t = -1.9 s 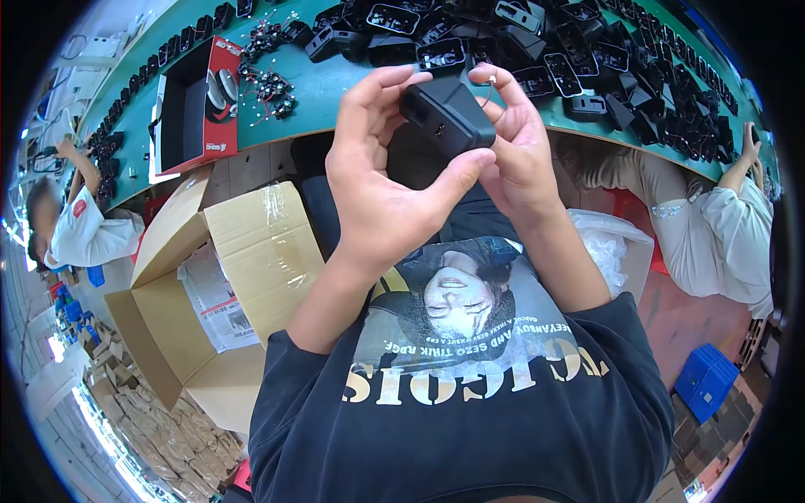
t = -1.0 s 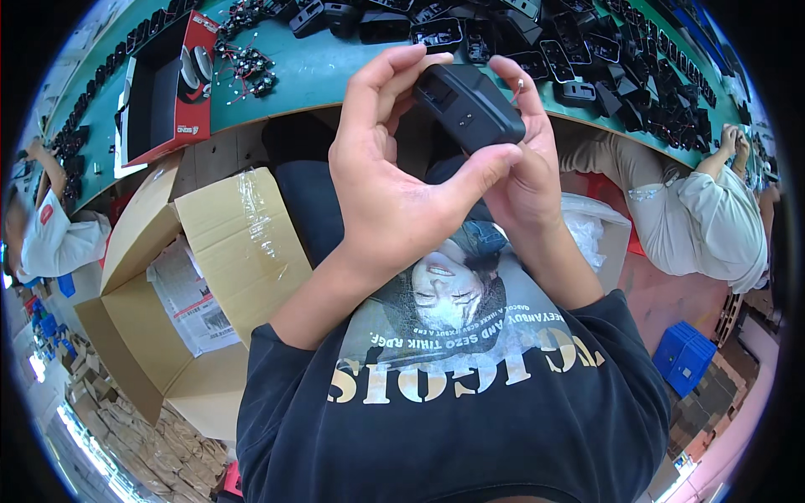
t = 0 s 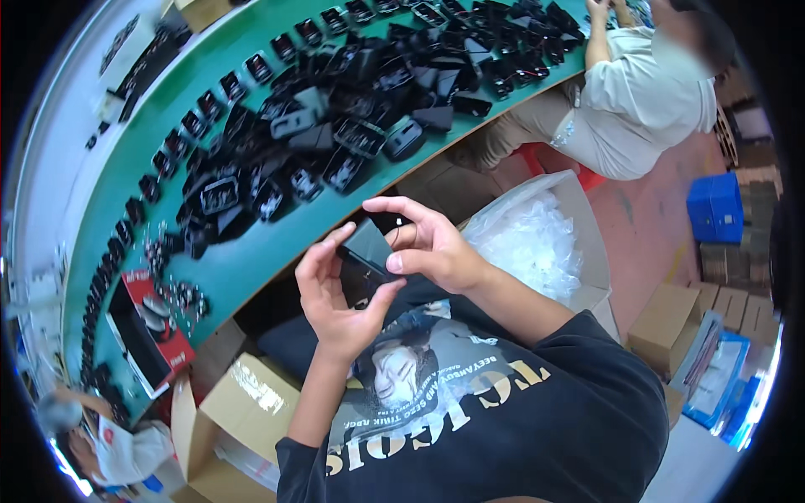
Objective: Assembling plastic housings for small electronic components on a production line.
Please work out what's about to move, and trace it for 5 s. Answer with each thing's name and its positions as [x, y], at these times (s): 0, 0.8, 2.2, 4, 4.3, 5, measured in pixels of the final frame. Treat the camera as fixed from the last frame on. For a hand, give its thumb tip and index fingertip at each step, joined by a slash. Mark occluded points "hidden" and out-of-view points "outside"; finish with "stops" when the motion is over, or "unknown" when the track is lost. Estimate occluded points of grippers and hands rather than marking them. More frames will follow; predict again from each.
black plastic housing: [370, 253] outside hidden hidden hidden hidden
black plastic housing: hidden hidden [302, 260] [217, 303] [217, 308] [213, 323]
left hand: [399, 280]/[330, 232] [322, 246]/[292, 225] [287, 263]/[281, 242] [214, 290]/[205, 288] [208, 298]/[202, 291] [213, 307]/[189, 310]
right hand: [405, 264]/[372, 198] [478, 8]/outside [304, 217]/[283, 223] [229, 281]/[222, 276] [229, 272]/[222, 267] [232, 300]/[213, 287]

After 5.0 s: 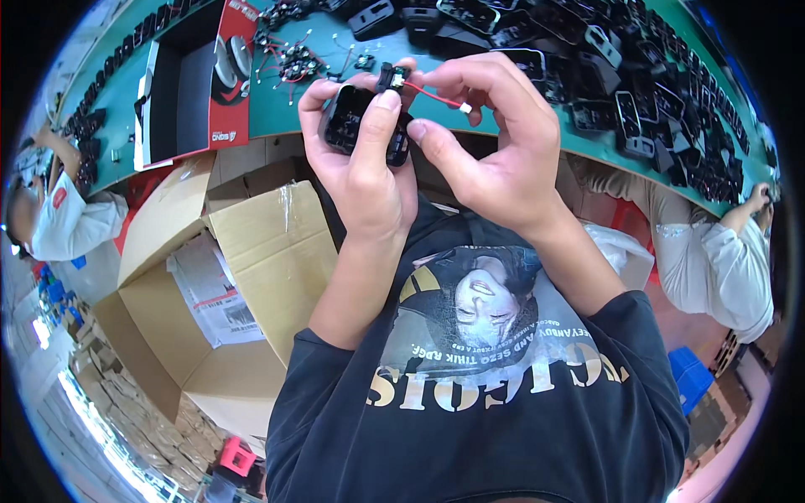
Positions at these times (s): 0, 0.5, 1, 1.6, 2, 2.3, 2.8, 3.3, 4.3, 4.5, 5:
black plastic housing: [365, 123] [432, 173] [467, 168] [567, 243] [563, 293] [560, 299] [552, 198] [549, 213] [704, 122] [707, 128] hidden
small component with red wire: [392, 79] [501, 134] [484, 204] hidden hidden hidden hidden hidden hidden hidden hidden
left hand: [391, 104]/[334, 82] [487, 153]/[447, 134] [440, 107]/[485, 120] [562, 267]/[615, 232] [569, 302]/[606, 335] [571, 314]/[607, 322] [570, 246]/[552, 157] [564, 257]/[554, 167] [481, 123]/[480, 100] [472, 126]/[471, 106] [542, 191]/[547, 171]
right hand: [424, 118]/[428, 84] [502, 158]/[498, 139] [506, 207]/[508, 203] [546, 247]/[552, 243] [546, 293]/[556, 302] [548, 292]/[557, 297] [572, 242]/[527, 173] [568, 235]/[562, 227] [712, 127]/[715, 138] [703, 138]/[705, 140] [719, 177]/[719, 160]

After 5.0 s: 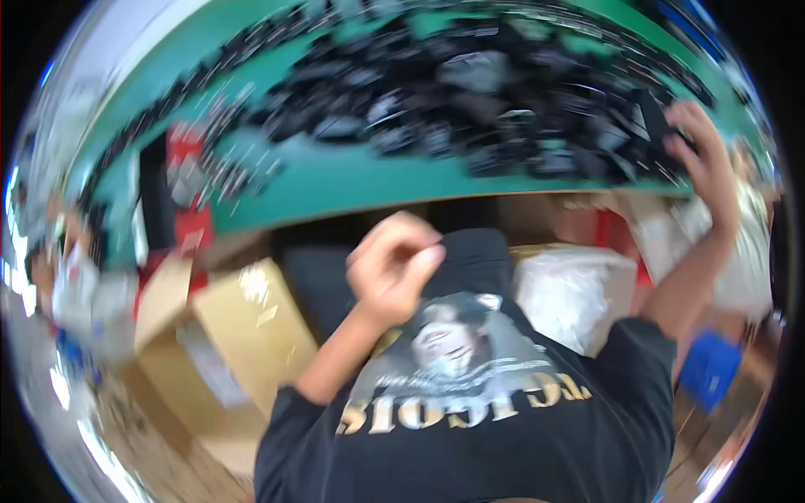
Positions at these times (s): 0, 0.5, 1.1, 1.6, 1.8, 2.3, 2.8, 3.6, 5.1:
black plastic housing: [654, 119] [280, 260] [248, 243] [285, 238] [309, 233] [351, 250] [355, 263] [348, 179] hidden
black plastic housing: hidden hidden hidden hidden hidden [465, 171] [465, 171] [474, 147] [241, 276]
small component with red wire: [269, 176] [269, 176] [276, 222] [302, 245] [322, 246] hidden hidden hidden hidden
small component with red wire: [251, 197] [251, 197] [251, 197] [251, 197] [251, 197] [251, 197] [251, 197] [251, 197] [280, 217]
left hand: [428, 250]/[427, 230] [314, 246]/[303, 223] [296, 250]/[260, 196] [359, 256]/[283, 182] [375, 257]/[302, 179] [404, 273]/[333, 181] [402, 280]/[346, 214] [379, 196]/[333, 158] [296, 260]/[268, 214]
right hand: [660, 147]/[654, 127] [294, 183]/[286, 167] [296, 212]/[280, 205] [334, 235]/[311, 215] [352, 242]/[331, 213] [376, 243]/[373, 191] [384, 262]/[380, 207] [496, 163]/[480, 153] [304, 227]/[287, 218]

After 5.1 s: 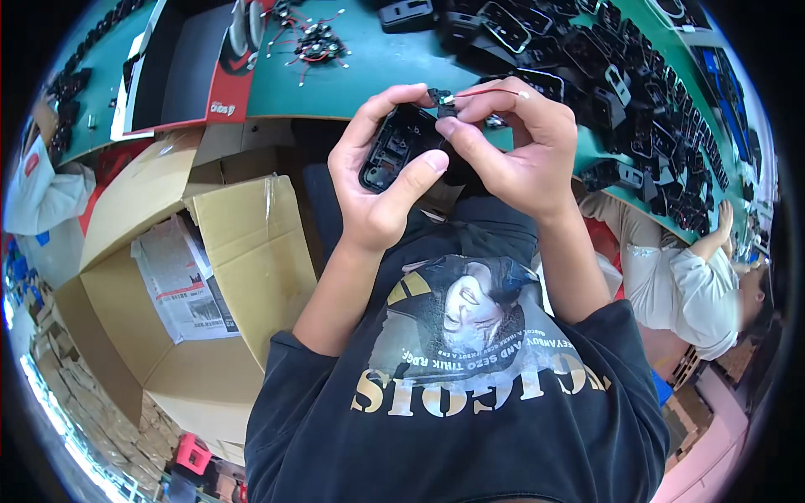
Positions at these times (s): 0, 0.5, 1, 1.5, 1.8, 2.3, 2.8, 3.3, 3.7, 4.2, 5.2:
black plastic housing: [399, 148] [504, 177] [562, 197] [588, 203] [554, 183] [541, 187] [552, 197] [555, 201] [547, 198] [553, 181] [600, 158]
black plastic housing: hidden hidden hidden [604, 177] [604, 177] [604, 177] [604, 177] [604, 177] [604, 177] [604, 177] [489, 197]
small component with red wire: [444, 102] [530, 128] [575, 152] [516, 189] hidden hidden hidden hidden hidden [549, 188] hidden
left hand: [436, 162]/[420, 91] [497, 192]/[501, 114] [545, 219]/[537, 129] [528, 247]/[541, 114] [567, 223]/[572, 130] [535, 232]/[534, 134] [552, 239]/[549, 146] [551, 238]/[568, 153] [546, 243]/[548, 156] [537, 197]/[561, 148] [469, 159]/[485, 130]
right hand: [454, 128]/[454, 107] [530, 156]/[544, 136] [558, 168]/[571, 162] [522, 205]/[529, 190] [534, 192]/[533, 176] [528, 206]/[506, 159] [538, 214]/[515, 166] [543, 229]/[522, 166] [540, 232]/[511, 179] [569, 212]/[576, 189] [495, 218]/[504, 199]

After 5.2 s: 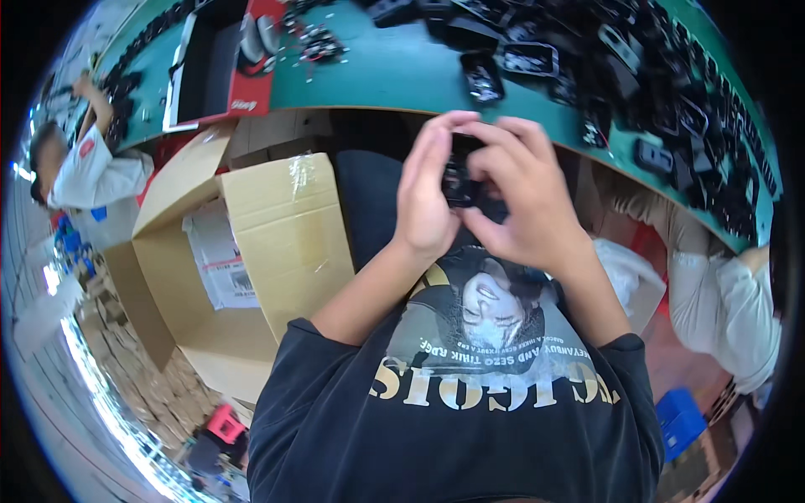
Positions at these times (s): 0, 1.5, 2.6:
black plastic housing: [463, 171] [320, 75] [353, 101]
small component with red wire: hidden [347, 49] [396, 71]
left hand: [441, 135]/[467, 107] [338, 60]/[336, 53] [384, 90]/[384, 56]
right hand: [483, 197]/[485, 175] [357, 43]/[344, 31] [421, 78]/[407, 74]

